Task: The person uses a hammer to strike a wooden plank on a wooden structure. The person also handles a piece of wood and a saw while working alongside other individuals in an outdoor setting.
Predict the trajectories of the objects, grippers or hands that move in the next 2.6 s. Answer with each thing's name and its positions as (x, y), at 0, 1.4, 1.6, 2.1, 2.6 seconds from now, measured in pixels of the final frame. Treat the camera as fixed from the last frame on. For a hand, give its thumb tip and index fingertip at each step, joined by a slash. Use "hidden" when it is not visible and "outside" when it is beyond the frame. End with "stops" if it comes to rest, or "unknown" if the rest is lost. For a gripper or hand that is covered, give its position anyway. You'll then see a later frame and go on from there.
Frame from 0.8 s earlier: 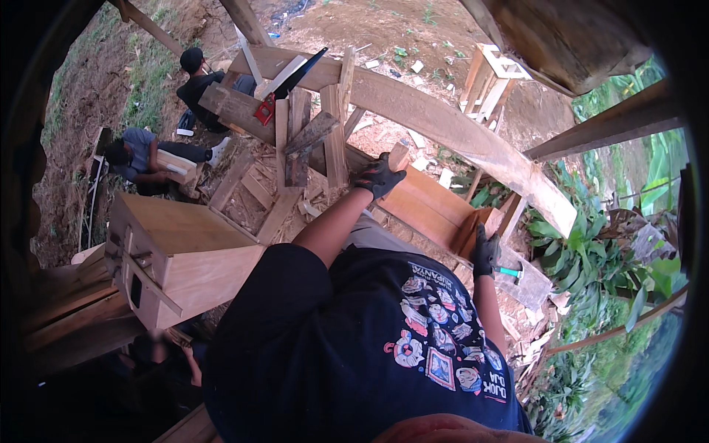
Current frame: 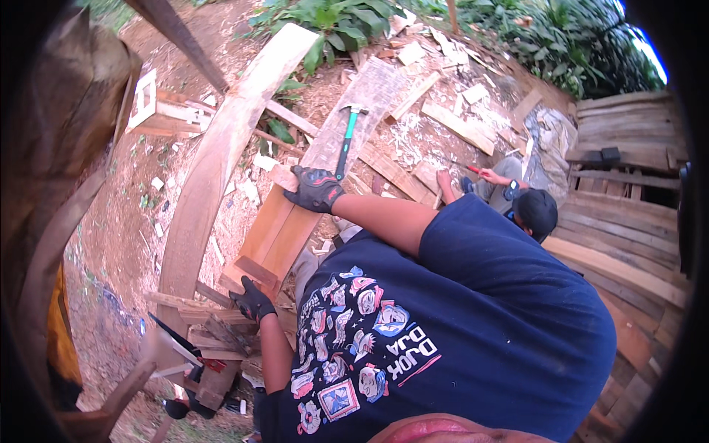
left hand: (245, 278)/(231, 292) (246, 275)/(234, 290) (248, 274)/(239, 288) (249, 271)/(240, 284) (304, 351)/(295, 352)
right hand: (288, 191)/(299, 174) (290, 190)/(301, 167) (289, 190)/(300, 166) (289, 189)/(302, 158) (285, 179)/(302, 146)

